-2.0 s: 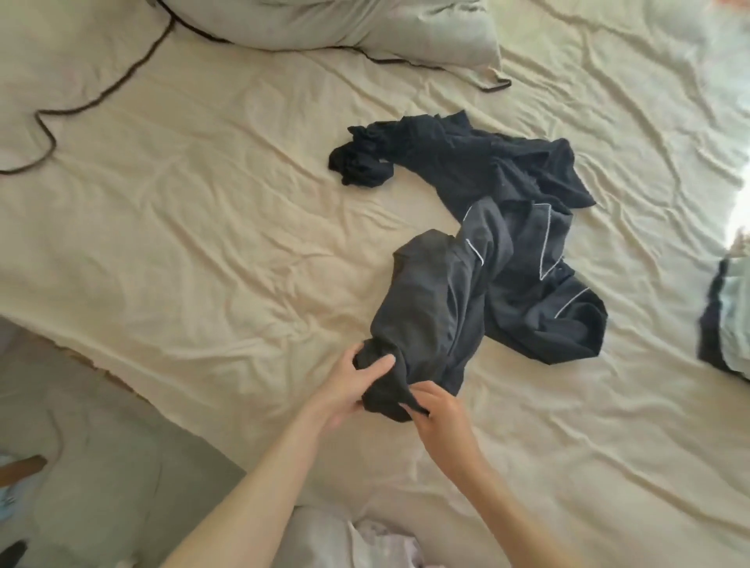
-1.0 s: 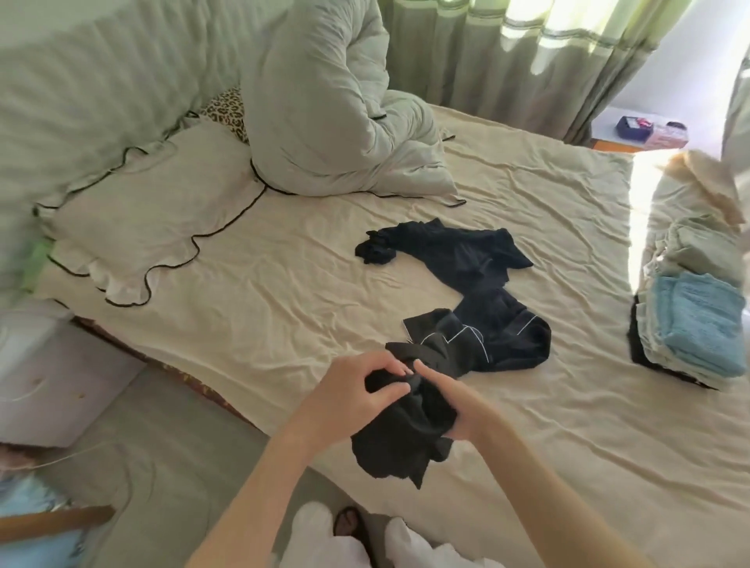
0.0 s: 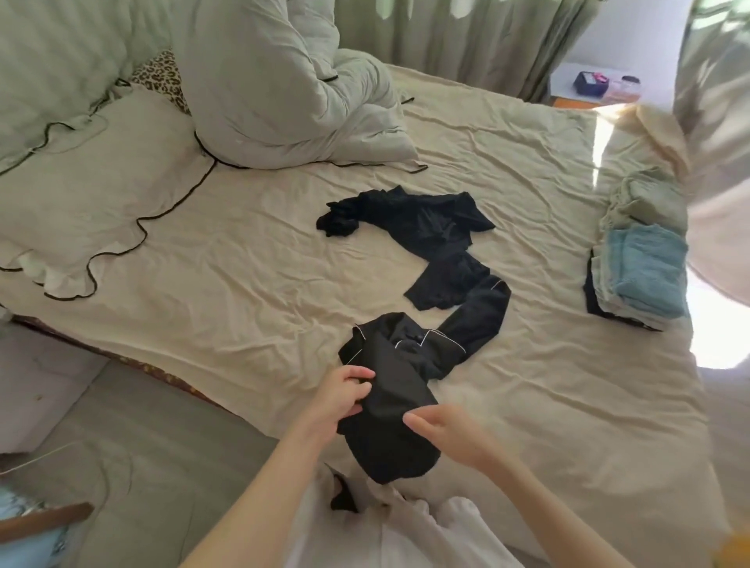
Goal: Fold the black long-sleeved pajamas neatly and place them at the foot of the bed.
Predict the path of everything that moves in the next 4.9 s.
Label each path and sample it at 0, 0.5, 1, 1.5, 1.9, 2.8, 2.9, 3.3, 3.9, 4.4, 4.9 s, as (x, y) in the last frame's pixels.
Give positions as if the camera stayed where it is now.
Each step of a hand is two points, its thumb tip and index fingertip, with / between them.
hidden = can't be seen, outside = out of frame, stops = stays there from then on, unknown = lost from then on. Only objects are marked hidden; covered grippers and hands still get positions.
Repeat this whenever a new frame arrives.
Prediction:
black pajama shirt with white piping: (398, 381) (388, 389) (395, 404) (391, 407) (392, 407) (428, 316) (432, 289) (425, 169) (397, 171) (422, 192) (417, 240)
left hand: (368, 388)/(376, 377) (357, 391)/(361, 387) (379, 340)/(369, 329) (363, 340)/(358, 344) (372, 336)/(369, 333) (330, 171)/(367, 152) (343, 148)/(362, 130) outside outside outside outside
right hand: (402, 415)/(409, 443) (420, 365)/(424, 356) (432, 368)/(439, 378) (441, 387)/(457, 384) (458, 384)/(459, 387) (525, 155)/(525, 118) (559, 95)/(555, 54) outside outside outside outside

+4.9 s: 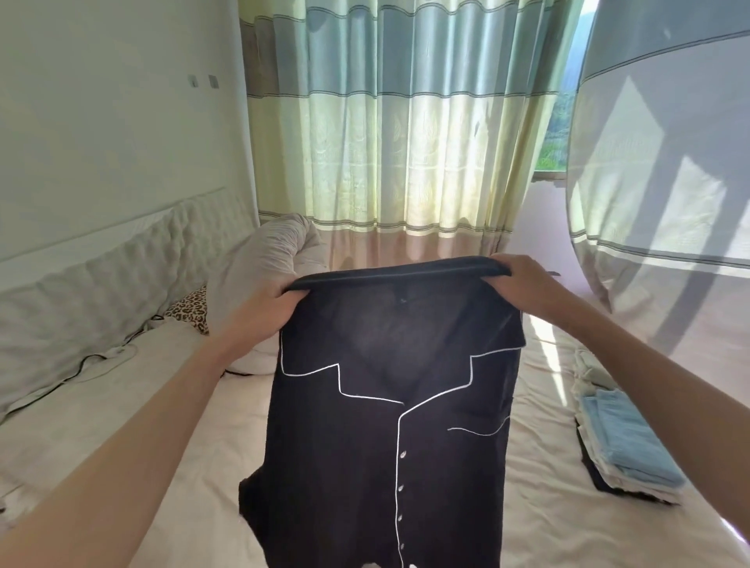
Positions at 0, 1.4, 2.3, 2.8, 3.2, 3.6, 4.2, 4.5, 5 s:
black pajama shirt with white piping: (396, 445) (407, 454) (394, 449) (355, 442) (352, 446) (356, 433) (372, 481) (373, 537) outside
left hand: (308, 282)/(323, 289) (311, 288)/(337, 281) (314, 242)/(332, 255) (302, 244)/(317, 257) (250, 255)/(265, 267) (238, 259)/(252, 271) (270, 323)/(277, 345) (261, 396)/(260, 433) (115, 507)/outside
right hand: (479, 269)/(471, 279) (504, 302)/(488, 281) (450, 356)/(440, 311) (426, 334)/(422, 333) (427, 292)/(406, 291) (410, 258)/(385, 282) (445, 338)/(411, 330) (424, 387)/(415, 394) (488, 464)/(474, 496)

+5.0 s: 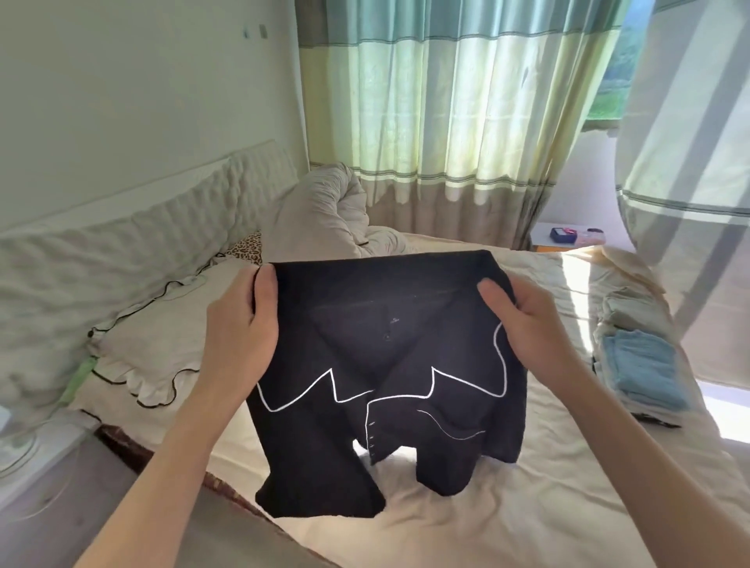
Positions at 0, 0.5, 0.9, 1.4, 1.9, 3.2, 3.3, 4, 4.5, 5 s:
black pajama shirt with white piping: (381, 410) (312, 567) (337, 423) (347, 378) (352, 399) (352, 424) (347, 422) (319, 393) (330, 405) (329, 396)
left hand: (265, 264)/(264, 306) (151, 218)/(160, 259) (256, 245)/(253, 263) (307, 304)/(305, 313) (329, 329)/(324, 334) (253, 446)/(255, 452) (241, 437)/(243, 442) (202, 379)/(201, 379) (256, 380)/(257, 385) (248, 368)/(246, 375)
right hand: (477, 279)/(466, 297) (456, 241)/(486, 267) (390, 256)/(406, 267) (369, 307)/(376, 311) (376, 332)/(383, 336) (321, 429)/(329, 413) (321, 429)/(329, 413) (291, 402)/(300, 393) (300, 402)/(311, 387) (301, 408)/(314, 395)

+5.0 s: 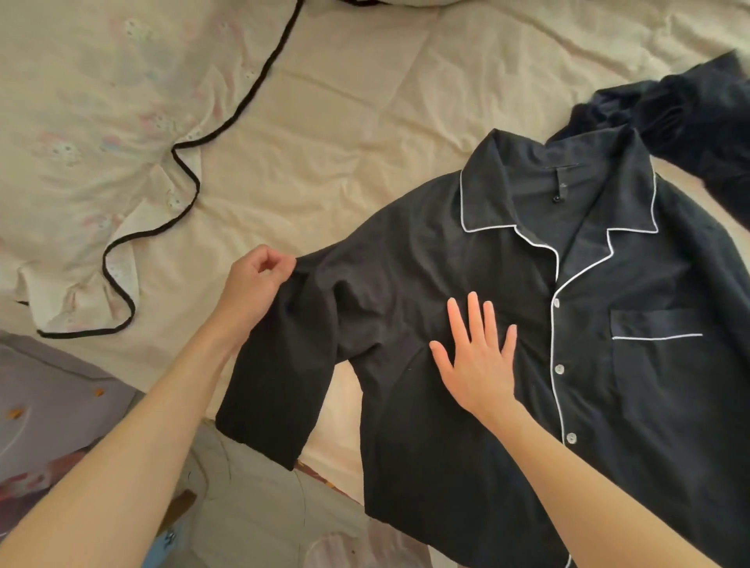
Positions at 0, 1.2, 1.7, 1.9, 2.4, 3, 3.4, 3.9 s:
black pajama shirt with white piping: (551, 381) (539, 359) (526, 373) (524, 376) (520, 374) (520, 378) (503, 378) (484, 379)
left hand: (291, 253)/(291, 275) (301, 279)/(286, 273) (263, 344)/(260, 344) (240, 341)/(241, 343) (194, 261)/(193, 266) (178, 345)/(180, 339) (104, 307)/(122, 310) (210, 429)/(245, 434)
right hand: (435, 341)/(455, 300) (440, 236)/(468, 193) (333, 360)/(341, 311) (338, 356)/(341, 309) (339, 358)/(341, 310) (311, 373)/(311, 375) (320, 337)/(316, 341) (285, 383)/(297, 380)

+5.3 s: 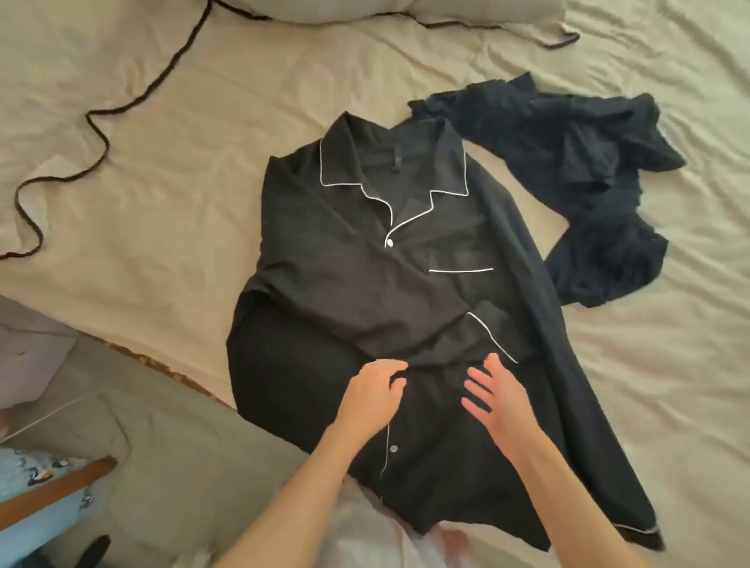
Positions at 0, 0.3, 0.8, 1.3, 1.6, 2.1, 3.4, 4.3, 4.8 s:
black pajama shirt with white piping: (404, 334) (397, 332) (402, 326) (401, 318) (399, 317) (402, 324) (375, 289) (371, 291) (391, 311)
left hand: (401, 374)/(406, 357) (326, 353)/(320, 343) (431, 370)/(417, 332) (457, 411)/(472, 378) (425, 418)/(441, 407) (286, 347)/(278, 331) (224, 280)/(244, 296) (218, 278)/(219, 287) (300, 317)/(296, 283)
right hand: (487, 354)/(480, 359) (516, 307)/(506, 343) (494, 350)/(487, 347) (475, 328)/(466, 305) (500, 409)/(509, 423) (473, 380)/(477, 360) (248, 153)/(265, 164) (273, 179)/(272, 177) (373, 332)/(371, 298)

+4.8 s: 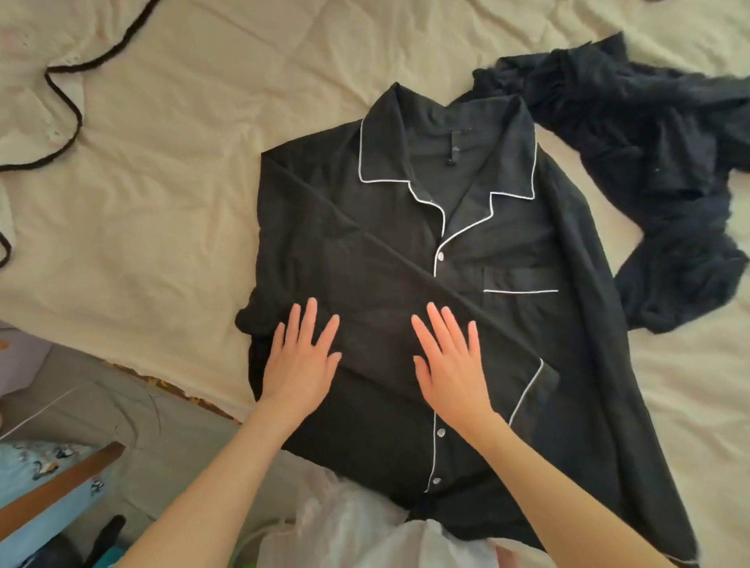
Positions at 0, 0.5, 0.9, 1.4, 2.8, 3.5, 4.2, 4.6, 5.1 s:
black pajama shirt with white piping: (439, 328) (439, 328) (444, 344) (458, 352) (408, 323) (456, 321) (467, 317) (456, 325) (451, 322)
left hand: (338, 347)/(331, 305) (521, 439)/(512, 395) (623, 477)/(607, 465) (654, 489)/(660, 492) (443, 361)/(435, 347) (590, 169)/(582, 183) (596, 173)/(583, 173) (489, 316)/(478, 298) (460, 376)/(439, 353)
right hand: (420, 363)/(418, 323) (649, 419)/(662, 399) (650, 498)/(637, 487) (668, 482)/(647, 485) (637, 390)/(630, 398) (622, 301)/(600, 303) (630, 288)/(615, 289) (582, 350)/(579, 360) (530, 430)/(522, 443)

